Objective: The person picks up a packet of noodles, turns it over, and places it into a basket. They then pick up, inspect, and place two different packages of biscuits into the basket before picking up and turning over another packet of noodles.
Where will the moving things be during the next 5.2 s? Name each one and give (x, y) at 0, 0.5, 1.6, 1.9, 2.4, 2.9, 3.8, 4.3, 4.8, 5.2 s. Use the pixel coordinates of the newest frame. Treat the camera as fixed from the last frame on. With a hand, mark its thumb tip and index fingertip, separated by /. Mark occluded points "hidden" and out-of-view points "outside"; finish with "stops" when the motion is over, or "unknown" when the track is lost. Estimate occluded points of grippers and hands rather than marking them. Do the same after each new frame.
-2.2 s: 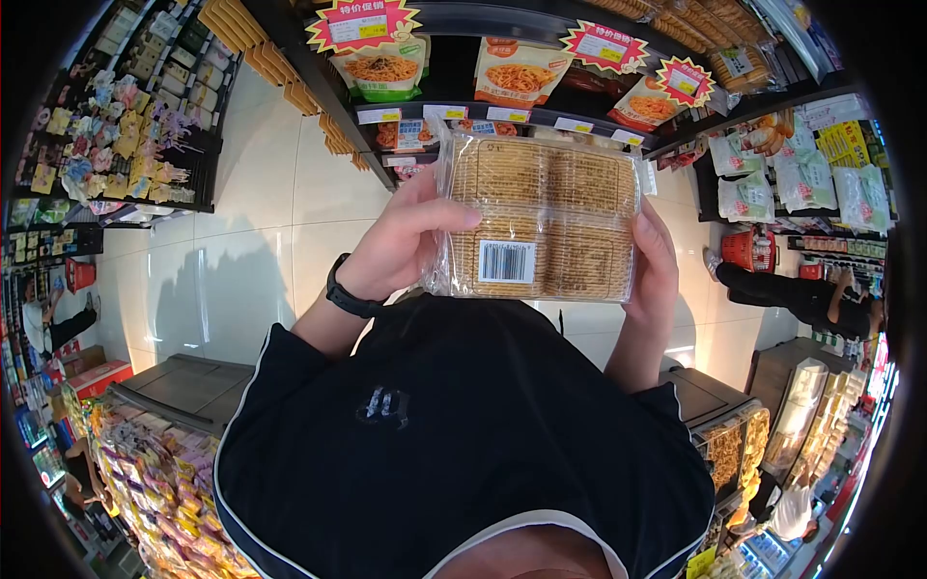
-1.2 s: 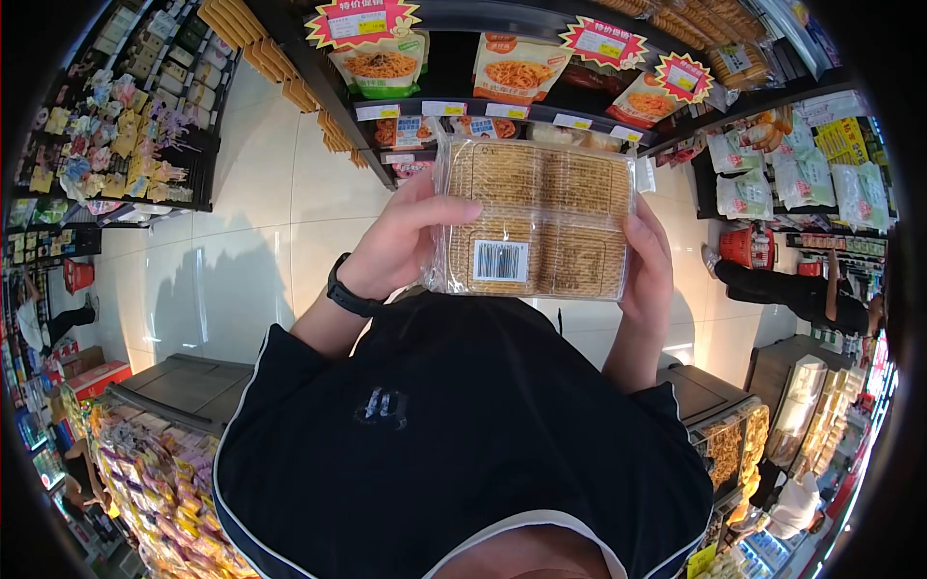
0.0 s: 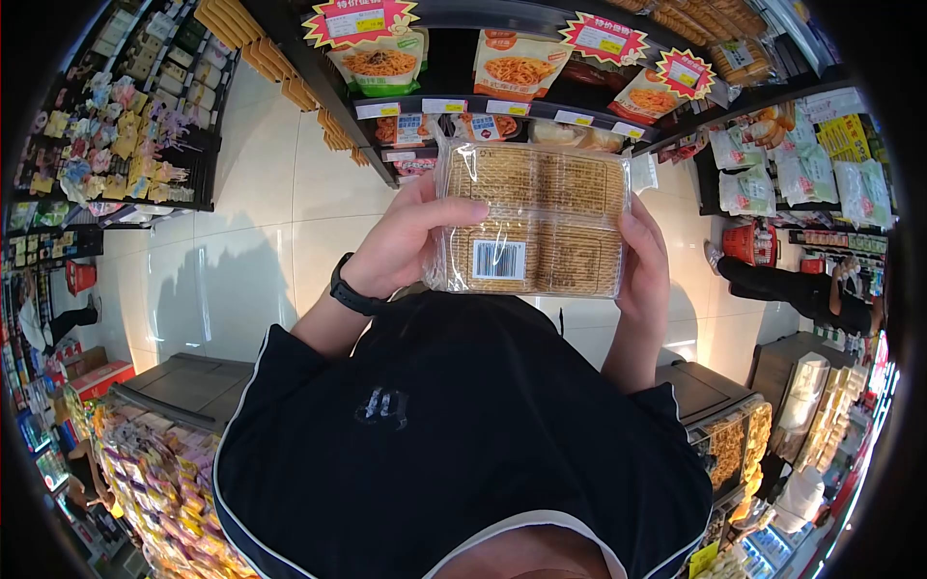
clear pack of thin biscuits: (532, 217) (531, 221) (520, 210) (507, 170) (481, 234) (463, 226) (453, 234) stops
left hand: (477, 208)/(495, 178) (481, 215)/(494, 165) (475, 204)/(487, 159) (498, 210)/(487, 149) (487, 270)/(505, 244) (433, 324)/(411, 308) (437, 313)/(411, 299) (440, 307)/(425, 300) (438, 286)/(437, 287) (417, 263)/(415, 258)
right hand: (628, 213)/(602, 182) (626, 216)/(600, 184) (609, 199)/(586, 174) (570, 187)/(550, 183) (501, 235)/(492, 236) (467, 229)/(470, 221) (462, 235)/(463, 234) (476, 258)/(475, 260) (537, 245)/(539, 246) (452, 129)/(456, 124)

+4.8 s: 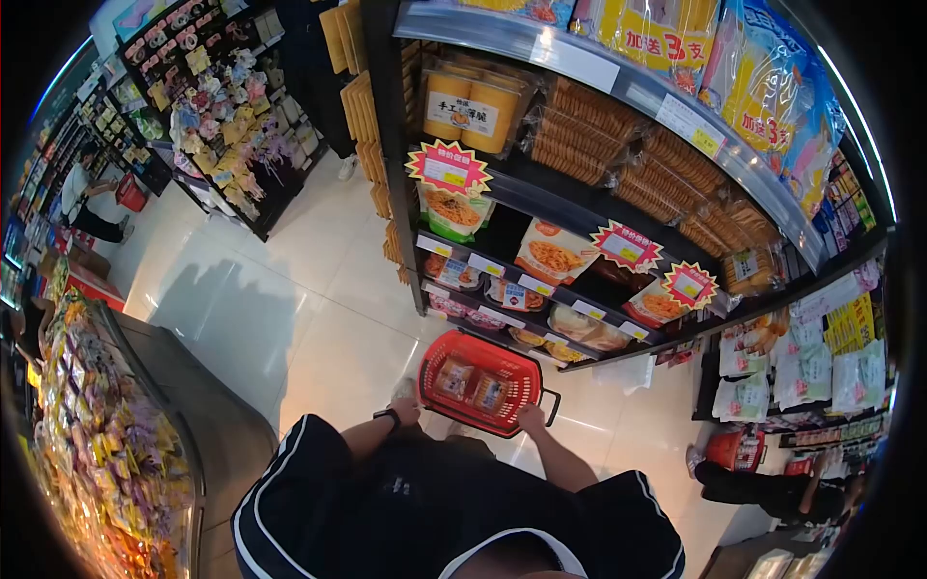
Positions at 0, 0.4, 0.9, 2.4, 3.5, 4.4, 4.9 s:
green and white noodle packet: (453, 211) (453, 211) (451, 213) (460, 275) (446, 352) (483, 356) (479, 329)
left hand: (419, 411)/(417, 412) (410, 383)/(410, 380) (386, 353)/(389, 349) (401, 265)/(426, 269) (439, 331)/(486, 331) (450, 378)/(449, 340) (438, 345)/(444, 309)
right hand: (517, 410)/(520, 412) (484, 288)/(489, 285) (466, 212)/(477, 209) (537, 287)/(516, 280) (494, 403)/(487, 367) (545, 408)/(533, 411) (543, 387)/(527, 389)

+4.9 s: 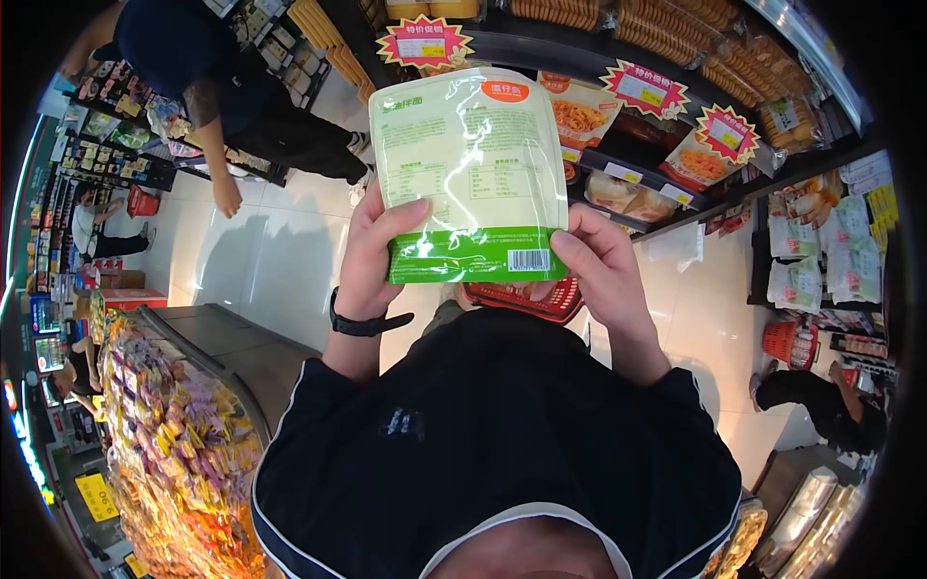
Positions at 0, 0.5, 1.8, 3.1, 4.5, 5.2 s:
green and white noodle packet: (471, 177) (433, 153) (393, 148) (379, 145) (389, 145) (518, 263)
left hand: (420, 202)/(426, 165) (384, 168)/(408, 144) (354, 167)/(378, 144) unknown
right hand: (563, 234)/(543, 240) (520, 208)/(506, 214) (475, 194)/(466, 199) (463, 190)/(456, 195) (477, 190)/(471, 190) (529, 286)/(535, 271)

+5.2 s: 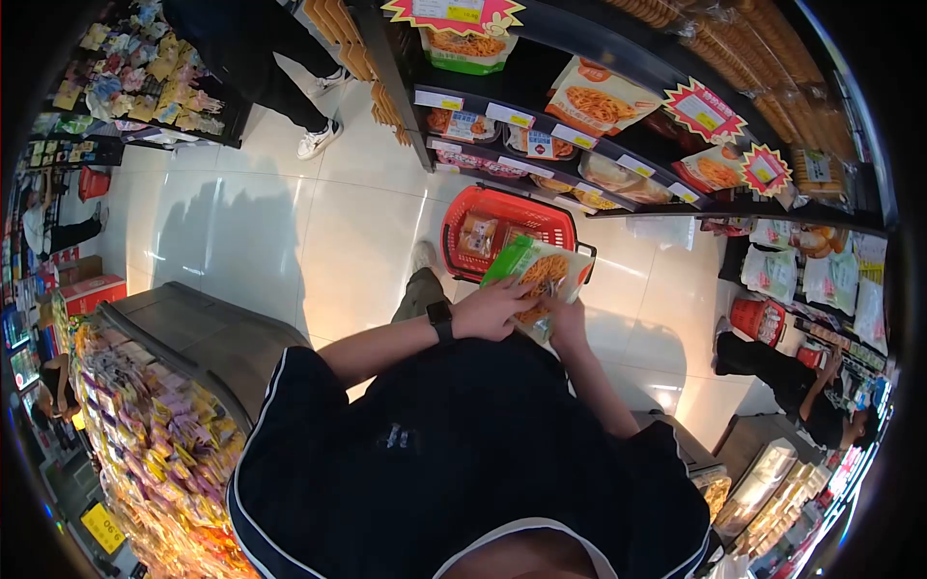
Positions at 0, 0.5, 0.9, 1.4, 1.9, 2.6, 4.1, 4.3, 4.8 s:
green and white noodle packet: (539, 279) (513, 256) (481, 235) (482, 235) (488, 243) (488, 243) (488, 243) hidden hidden
green and white noodle packet: (468, 46) (468, 46) (468, 46) (468, 46) (468, 46) (470, 50) (494, 162) (526, 188) (572, 231)
left hand: (510, 322)/(540, 299) (463, 345)/(448, 323) (452, 337)/(444, 313) (453, 341)/(444, 320) (458, 336)/(451, 324) (436, 80)/(430, 65) (467, 200)/(473, 173) (509, 243)/(512, 216) (596, 342)/(590, 307)
right hand: (543, 297)/(547, 277) (517, 264)/(522, 256) (488, 244)/(489, 239) (490, 240)/(493, 239) (497, 274)/(497, 274) (504, 65)/(522, 55) (571, 180)/(564, 163) (629, 222)/(616, 207) (690, 295)/(677, 274)

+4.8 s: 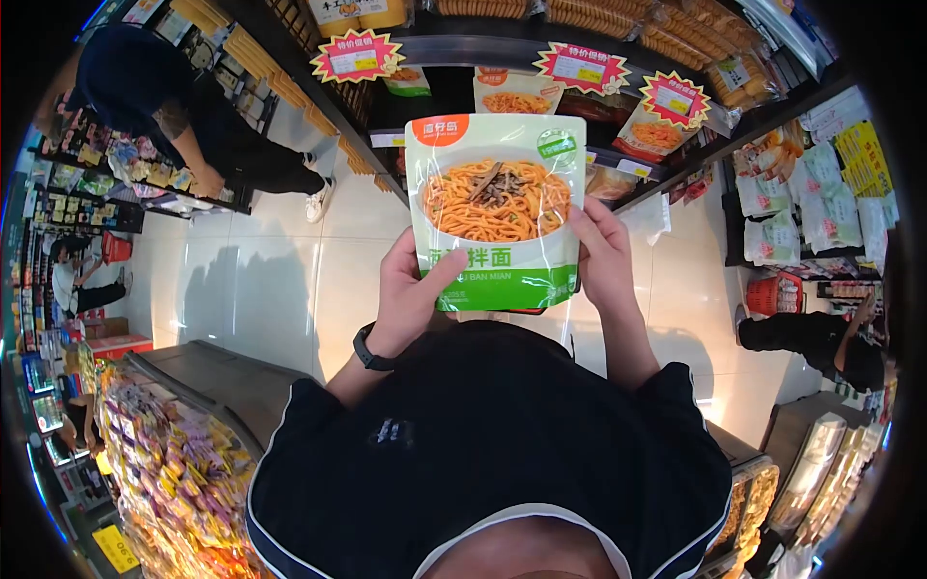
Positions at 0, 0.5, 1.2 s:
green and white noodle packet: (495, 211) (519, 205) (451, 242)
left hand: (459, 255)/(455, 231) (455, 245)/(438, 199) (384, 222)/(437, 215)
right hand: (574, 207)/(556, 194) (549, 218)/(538, 203) (430, 263)/(447, 225)

